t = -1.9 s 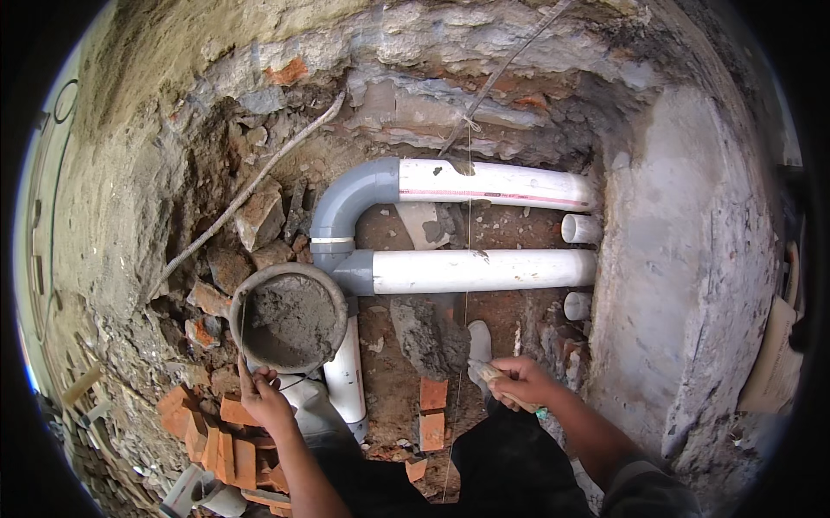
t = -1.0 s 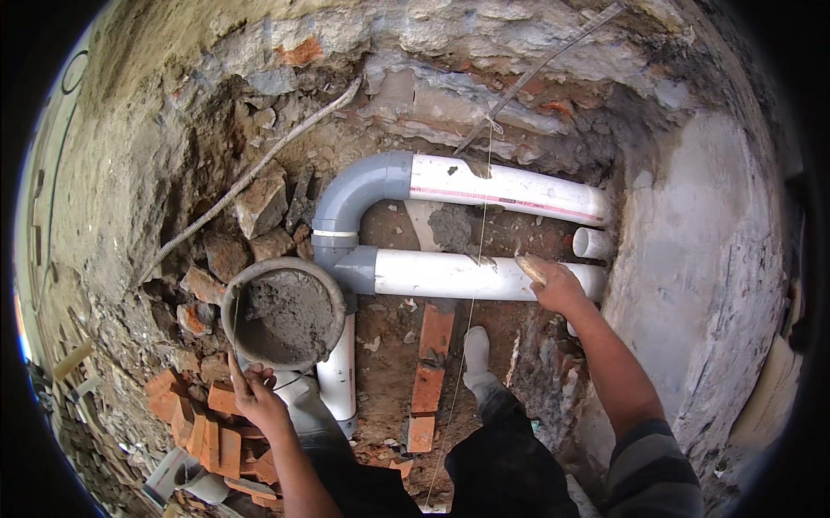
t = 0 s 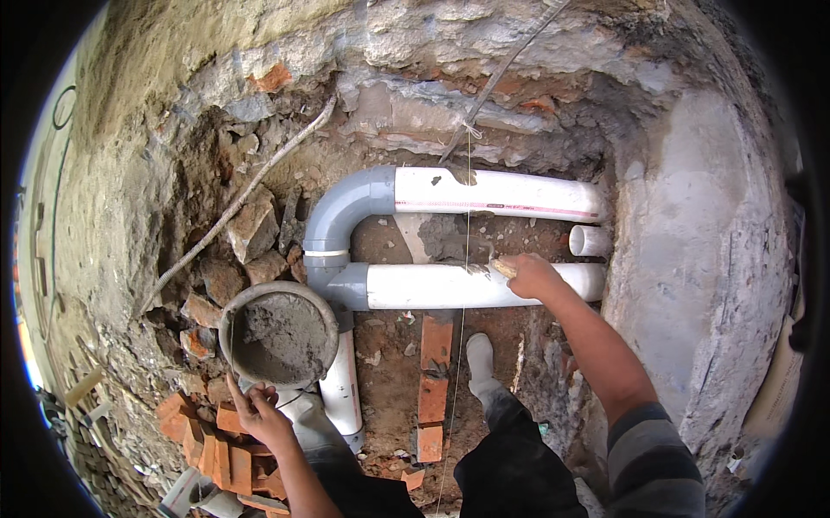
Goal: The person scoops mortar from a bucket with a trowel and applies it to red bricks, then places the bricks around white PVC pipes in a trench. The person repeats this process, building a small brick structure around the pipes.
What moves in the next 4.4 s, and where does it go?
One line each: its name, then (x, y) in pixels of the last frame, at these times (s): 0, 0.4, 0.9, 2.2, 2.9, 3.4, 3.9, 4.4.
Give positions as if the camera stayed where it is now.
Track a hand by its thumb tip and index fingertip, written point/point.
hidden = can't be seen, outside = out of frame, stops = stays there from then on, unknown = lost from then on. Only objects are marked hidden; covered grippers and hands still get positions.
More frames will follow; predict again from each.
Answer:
mortar bucket: (279, 335) (278, 335) (278, 334) (278, 335) (281, 335) (289, 331) (299, 327) (298, 327)
wooden-handled trowel: (490, 263) (487, 260) (469, 263) (471, 264) (341, 324) (316, 355) (331, 373) (520, 318)
left hand: (252, 392)/(227, 374) (253, 390)/(229, 373) (255, 382)/(227, 365) (262, 385)/(231, 368) (273, 396)/(247, 387) (287, 390)/(259, 376) (273, 378)/(264, 364) (275, 369)/(267, 357)
right hand: (519, 280)/(501, 261) (500, 290)/(500, 262) (503, 273)/(496, 267) (506, 282)/(496, 274) (379, 358)/(376, 332) (334, 365)/(344, 363) (370, 395)/(374, 392) (520, 361)/(515, 346)

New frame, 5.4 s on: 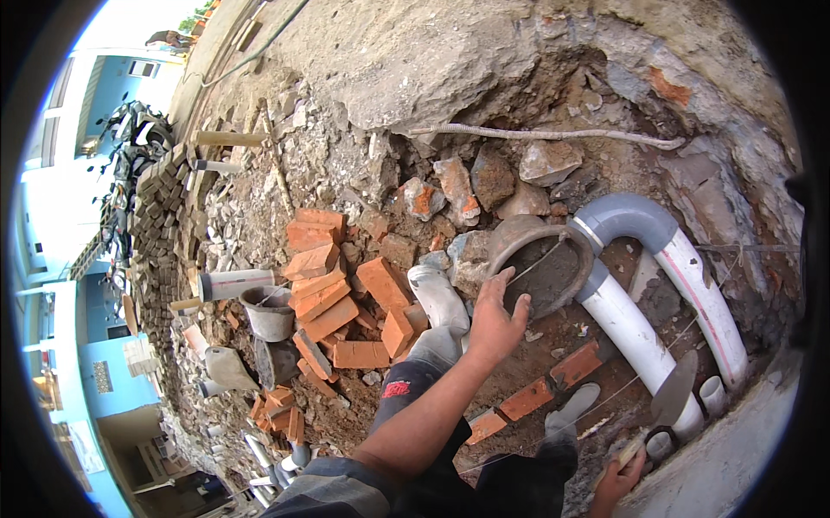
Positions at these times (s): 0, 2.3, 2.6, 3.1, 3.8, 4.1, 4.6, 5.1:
wooden-handled trowel: (659, 412) (544, 311) stops
large red brick with mortar edge: hidden (420, 319) (467, 310) (437, 196) (410, 230) (432, 237) stops
red half brick: hidden (381, 332) (387, 323) (396, 252) (376, 275) (457, 356) (680, 349) (660, 303)
left hand: (523, 299)/(509, 270) (408, 361)/(394, 329) (403, 334)/(377, 310) (389, 270)/(385, 261) (372, 289)/(373, 281) (432, 351)/(445, 327) (534, 411)/(539, 386) (531, 403)/(536, 378)
right hand: (615, 457)/(637, 438) (400, 347)/(417, 317) (458, 329)/(468, 305) (423, 231)/(445, 170) (413, 255)/(421, 217) (461, 371)/(473, 339) (675, 357)/(676, 357) (659, 309)/(660, 311)

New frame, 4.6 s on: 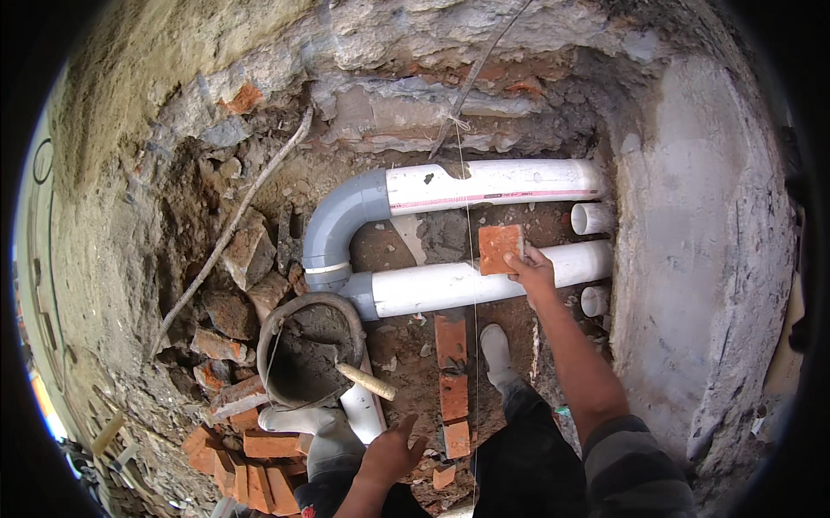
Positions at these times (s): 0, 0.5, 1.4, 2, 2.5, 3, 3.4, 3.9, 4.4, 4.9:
wooden-handled trowel: (340, 368) (340, 368) (340, 368) (340, 368) (340, 368) (340, 368) (336, 368) (321, 358) (342, 356) (350, 377)
red half brick: (501, 249) (449, 232) stops
left hand: (425, 439)/(411, 416) (425, 429)/(409, 407) (427, 426)/(412, 405) (428, 425)/(412, 402) (430, 424)/(415, 403) (427, 415)/(411, 399) (314, 413)/(288, 407) (320, 408)/(272, 395) (324, 406)/(276, 394) (317, 406)/(270, 395)
right hand: (507, 256)/(511, 250) (454, 237)/(462, 232) (449, 251)/(464, 214) (453, 258)/(448, 230) (456, 258)/(447, 235) (478, 329)/(476, 319) (357, 388)/(359, 363) (354, 370)/(339, 339) (367, 359)/(376, 341) (395, 385)/(396, 378)

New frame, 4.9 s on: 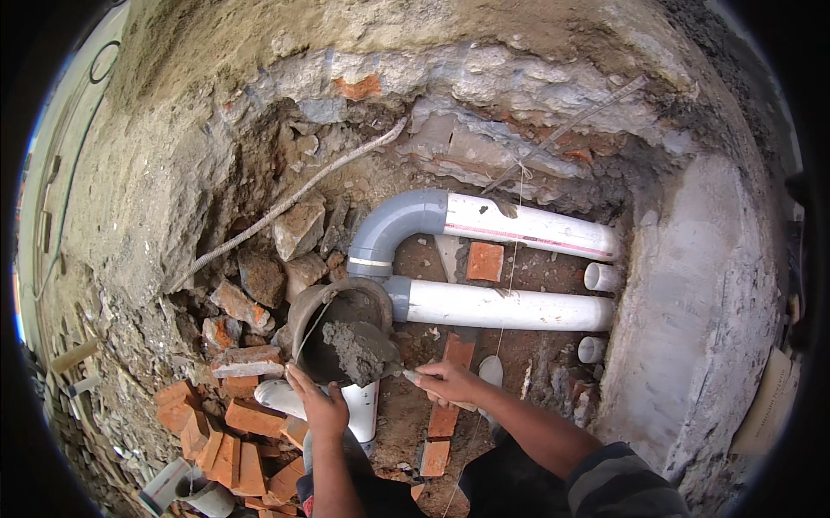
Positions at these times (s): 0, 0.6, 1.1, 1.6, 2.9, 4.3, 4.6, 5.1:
wooden-handled trowel: (383, 361) (554, 246) (539, 225) (528, 222) hidden (367, 351) stops
red half brick: (240, 385) (240, 385) (240, 385) (240, 385) (240, 385) (249, 361) (231, 375) (472, 398)
left hand: (331, 386)/(288, 364) (328, 385)/(285, 365) (329, 386)/(284, 367) (326, 382)/(280, 365) (401, 418)/(398, 410) (414, 428)/(404, 407) (415, 438)/(405, 413) (402, 425)/(392, 412)
right hand: (417, 380)/(414, 376) (558, 276)/(552, 269) (550, 254)/(545, 230) (543, 253)/(537, 235) (258, 417)/(244, 410) (264, 371)/(269, 351) (248, 387)/(253, 368) (478, 413)/(482, 398)

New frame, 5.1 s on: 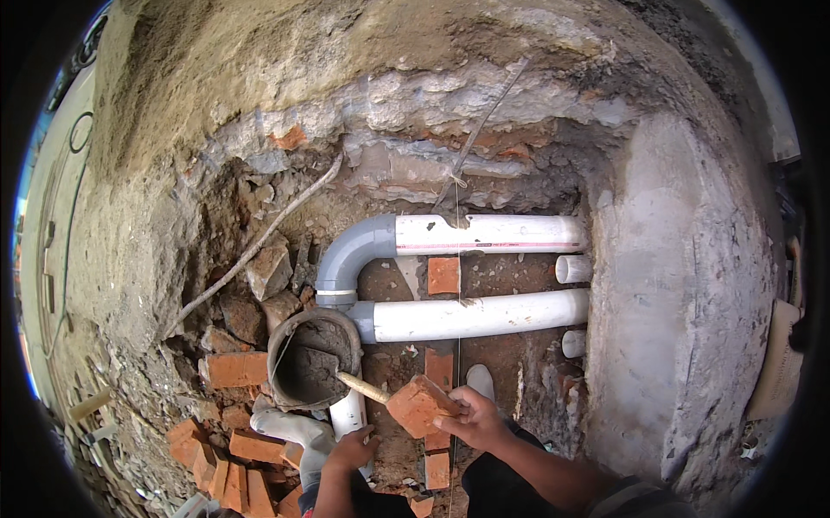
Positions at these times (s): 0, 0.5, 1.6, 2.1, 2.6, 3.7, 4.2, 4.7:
wooden-handled trowel: (338, 374) (338, 374) (338, 374) (338, 374) (338, 374) (338, 372) (356, 343) (339, 375)
red half brick: (423, 407) (522, 371) (449, 214) stops
left hand: (382, 440)/(375, 428) (416, 350)/(395, 330) (410, 344)/(391, 324) (415, 345)/(390, 324) (415, 345)/(389, 322) (303, 407)/(269, 397) (317, 405)/(278, 396) (319, 408)/(276, 397)
right hand: (437, 421)/(442, 406) (529, 382)/(531, 382) (456, 217)/(460, 222) (456, 229)/(460, 229) (457, 234)/(463, 230) (349, 388)/(355, 373) (378, 361)/(378, 346) (364, 387)/(360, 370)

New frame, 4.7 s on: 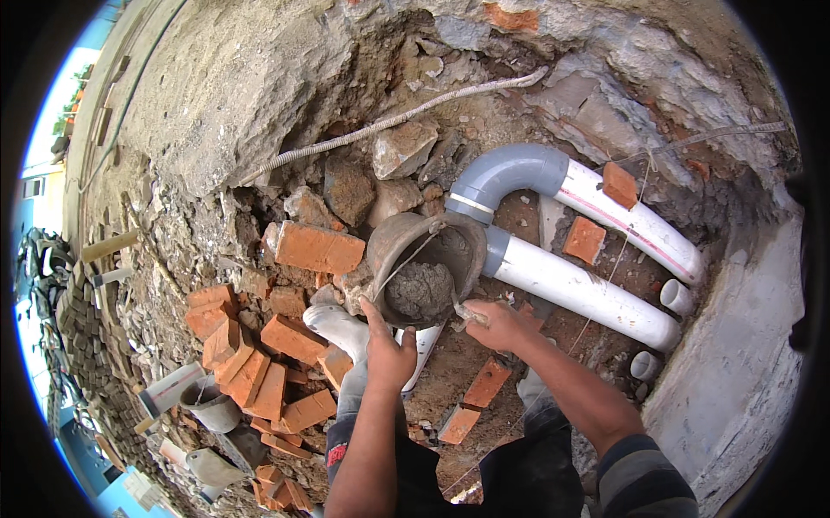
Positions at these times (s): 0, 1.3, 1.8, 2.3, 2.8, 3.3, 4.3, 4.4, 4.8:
mortar bucket: (425, 268) (442, 271) stops
wooden-handled trowel: (442, 298) (520, 319) (619, 368) (616, 358) (649, 228) (635, 205) (627, 205) (628, 206) (637, 210)
red half brick: (620, 184) (620, 184) (620, 184) (608, 181) (513, 345) (507, 354) (509, 368) (512, 368) (522, 359)
left hand: (410, 330)/(360, 300) (389, 314)/(351, 285) (602, 211)/(587, 174) (610, 203)/(585, 161) (516, 385)/(467, 324) (515, 381)/(473, 341) (515, 393)/(476, 354) (516, 392)/(478, 353) (523, 383)/(492, 344)
right hand: (467, 323)/(466, 302) (537, 358)/(530, 344) (606, 411)/(605, 395) (600, 403)/(599, 388) (627, 253)/(631, 239) (621, 261)/(632, 232) (612, 242)/(618, 227) (611, 245)/(617, 229) (626, 258)/(626, 244)

